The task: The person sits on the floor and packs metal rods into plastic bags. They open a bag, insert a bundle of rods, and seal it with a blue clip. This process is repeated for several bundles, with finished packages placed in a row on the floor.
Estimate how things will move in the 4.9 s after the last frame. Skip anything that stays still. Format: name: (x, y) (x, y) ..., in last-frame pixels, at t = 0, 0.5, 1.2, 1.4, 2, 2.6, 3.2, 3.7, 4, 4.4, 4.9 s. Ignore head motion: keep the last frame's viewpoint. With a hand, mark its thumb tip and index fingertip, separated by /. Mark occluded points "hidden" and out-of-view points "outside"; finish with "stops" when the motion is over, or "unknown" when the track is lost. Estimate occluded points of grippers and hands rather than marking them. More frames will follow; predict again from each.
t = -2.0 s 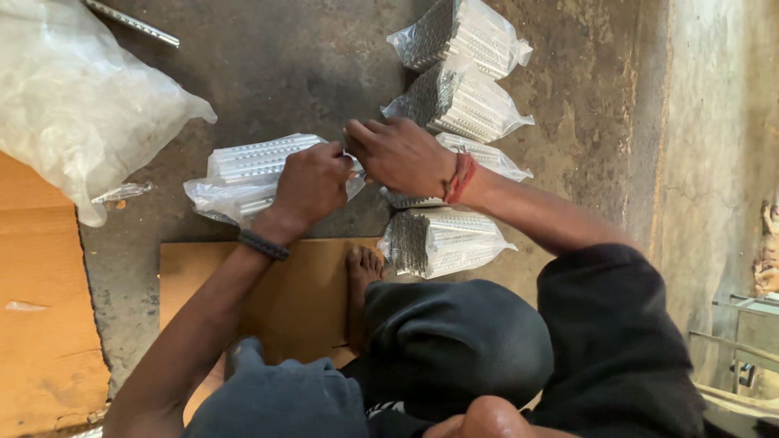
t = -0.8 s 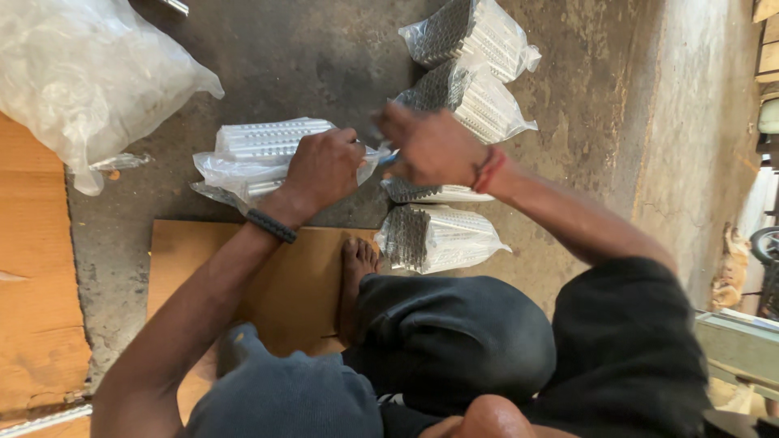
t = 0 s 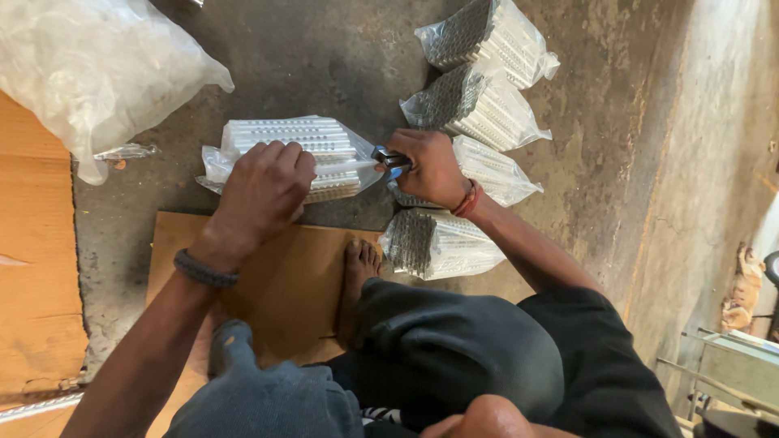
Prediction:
plastic bag of metal rods: (298, 156) (274, 154) (265, 161) (262, 166) (237, 157) (227, 158) (230, 156) (216, 159) (208, 156) (203, 152) (226, 167)
blue and metal stapler: (392, 162) (326, 169) (336, 162) (321, 156) (284, 169) (272, 166) (267, 176) (254, 172) (225, 178) (296, 153) (381, 123)
left hand: (295, 179)/(295, 176) (298, 179)/(298, 175) (295, 183)/(295, 175) (252, 199)/(249, 153) (239, 202)/(235, 164) (246, 187)/(238, 185) (246, 189)/(233, 191) (225, 187)/(212, 158) (215, 184)/(199, 161) (213, 183)/(192, 162) (214, 202)/(183, 142)
right hand: (379, 164)/(392, 155) (334, 193)/(328, 151) (331, 185)/(319, 135) (313, 187)/(305, 134) (275, 186)/(275, 162) (278, 206)/(259, 137) (273, 191)/(276, 169) (256, 204)/(242, 143) (232, 198)/(219, 153) (231, 191)/(233, 172) (353, 135)/(377, 125)

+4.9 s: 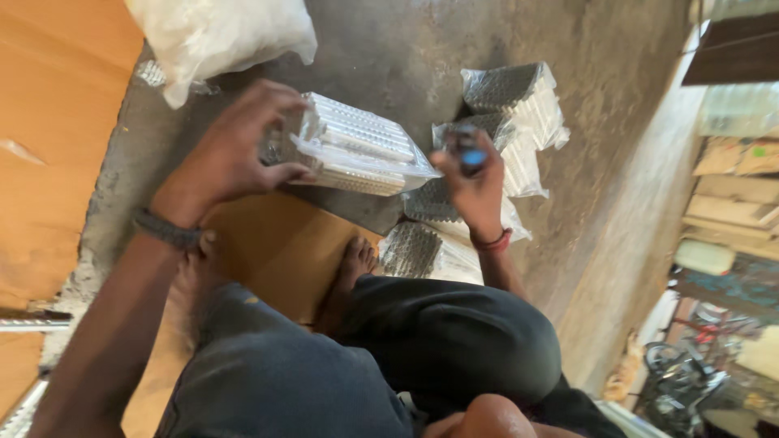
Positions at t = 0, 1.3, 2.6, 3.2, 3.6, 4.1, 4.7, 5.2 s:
plastic bag of metal rods: (351, 146) (514, 38) (507, 70) stops
plastic bag of metal rods: hidden hidden outside (428, 159) (436, 165) stops
blue and metal stapler: (466, 150) hidden hidden (481, 178) (484, 171) (468, 158) hidden hidden
left hand: (304, 169)/(301, 108) (464, 69)/outside outside (373, 131)/(374, 124) (385, 135)/(388, 136) (408, 204)/(396, 105) (386, 159)/(376, 150) (367, 139)/(373, 134)

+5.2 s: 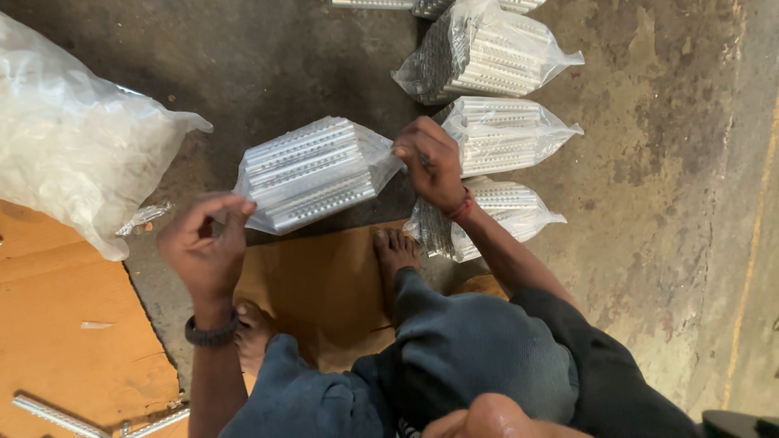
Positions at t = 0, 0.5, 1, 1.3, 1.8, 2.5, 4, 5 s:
plastic bag of metal rods: (312, 174) (316, 170) (321, 171) (325, 170) (326, 163) (328, 167) (318, 174) (323, 164)
left hand: (241, 198)/(236, 193) (236, 212)/(252, 191) (256, 213)/(253, 194) (256, 212)/(253, 193) (257, 211)/(247, 197) (257, 212)/(249, 203) (395, 166)/(392, 159) (350, 197)/(340, 176)
right hand: (394, 142)/(395, 145) (408, 147)/(383, 138) (416, 141)/(396, 141) (428, 144)/(404, 141) (417, 151)/(393, 137) (421, 149)/(398, 143) (417, 167)/(410, 152) (416, 160)/(410, 151)

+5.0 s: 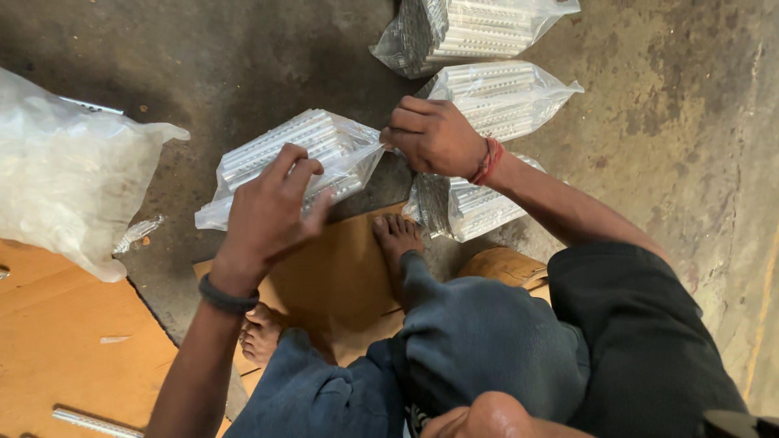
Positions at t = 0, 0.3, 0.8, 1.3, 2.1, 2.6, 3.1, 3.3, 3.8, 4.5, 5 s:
plastic bag of metal rods: (292, 164) (296, 163) (296, 160) (285, 168) (273, 176) (272, 178) (270, 183) (271, 181) (269, 182) (273, 181) (286, 177)
blue and metal stapler: hidden hidden hidden hidden hidden (428, 155) (376, 151) (376, 157) (368, 151) (364, 158) (385, 149)
left hand: (329, 194)/(315, 173) (330, 177)/(320, 175) (317, 182)/(339, 155) (365, 175)/(350, 143) (364, 154)/(354, 157) (360, 154)/(351, 157) (351, 159)/(347, 162) (348, 161)/(346, 162) (348, 158)/(347, 160) (350, 160)/(351, 160) (307, 195)/(280, 163)
right hand: (396, 145)/(388, 137) (400, 146)/(387, 136) (396, 146)/(387, 137) (401, 145)/(388, 136) (374, 157)/(367, 149) (417, 181)/(417, 142) (383, 166)/(352, 117) (384, 165)/(362, 127) (382, 162)/(354, 116) (373, 160)/(376, 147) (369, 170)/(361, 131)

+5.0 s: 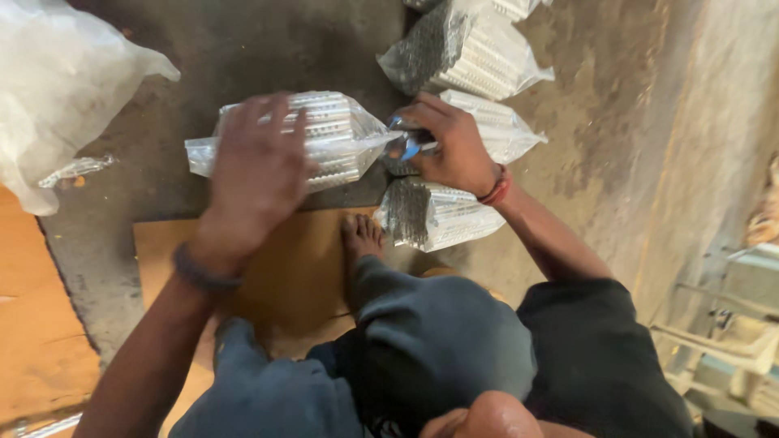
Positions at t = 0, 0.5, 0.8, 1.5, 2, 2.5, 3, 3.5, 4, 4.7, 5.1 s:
plastic bag of metal rods: (304, 141) (303, 142) (301, 141) (292, 135) (296, 140) (283, 145) (278, 147) (276, 148) (272, 149) (275, 147) (281, 148)
blue and metal stapler: (409, 139) (371, 153) (373, 164) (374, 158) (388, 144) (358, 157) (347, 161) (354, 155) (343, 154) (349, 152) (324, 156)
left hand: (317, 165)/(300, 126) (295, 144)/(286, 121) (311, 164)/(286, 161) (312, 160)/(313, 151) (316, 161)/(308, 159) (315, 159)/(308, 156) (316, 156)/(307, 156) (317, 153)/(306, 154) (315, 153)/(306, 155) (319, 157)/(309, 152) (280, 173)/(276, 154)
right hand: (387, 155)/(392, 116) (382, 153)/(358, 134) (386, 165)/(363, 147) (379, 157)/(366, 144) (381, 167)/(383, 109) (363, 178)/(366, 148) (355, 181)/(354, 151) (364, 172)/(358, 142) (350, 176)/(341, 138) (354, 166)/(345, 139) (331, 176)/(317, 140)

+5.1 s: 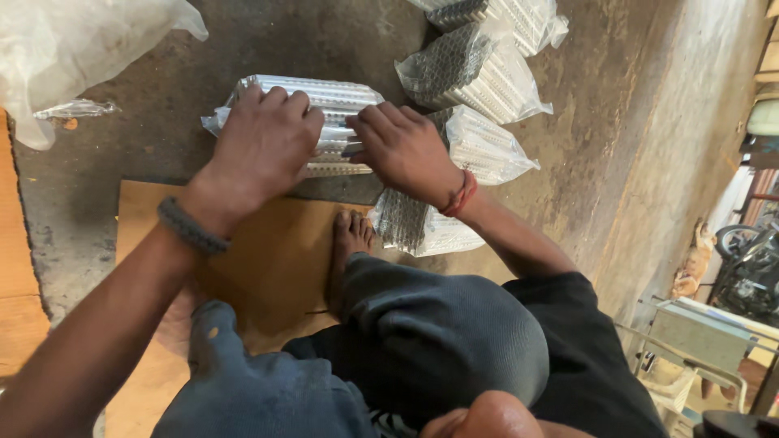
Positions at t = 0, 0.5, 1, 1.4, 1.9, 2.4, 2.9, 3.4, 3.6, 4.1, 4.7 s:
plastic bag of metal rods: (310, 124) (302, 125) (292, 128) (276, 131) (272, 130) (256, 133) (261, 130) (312, 120) (311, 126) (412, 26) outside
blue and metal stapler: (353, 139) (337, 144) (328, 137) (310, 136) (290, 141) (264, 139) (240, 136) (424, 171) (379, 183) (419, 109) (313, 42)
left hand: (302, 149)/(302, 130) (298, 139)/(290, 135) (256, 133)/(251, 118) (252, 132)/(249, 122) (245, 131)/(247, 131) (220, 119)/(226, 90) (209, 123)/(203, 72) (294, 199)/(226, 95) (286, 182)/(266, 126) (369, 85)/(378, 64) (217, 15)/outside
right hand: (355, 160)/(351, 122) (346, 155)/(338, 126) (330, 159)/(324, 121) (316, 160)/(304, 117) (296, 158)/(290, 124) (272, 159)/(260, 112) (250, 149)/(235, 128) (399, 172)/(401, 170) (358, 191)/(363, 184) (422, 88)/(411, 93) (274, 26)/(295, 51)

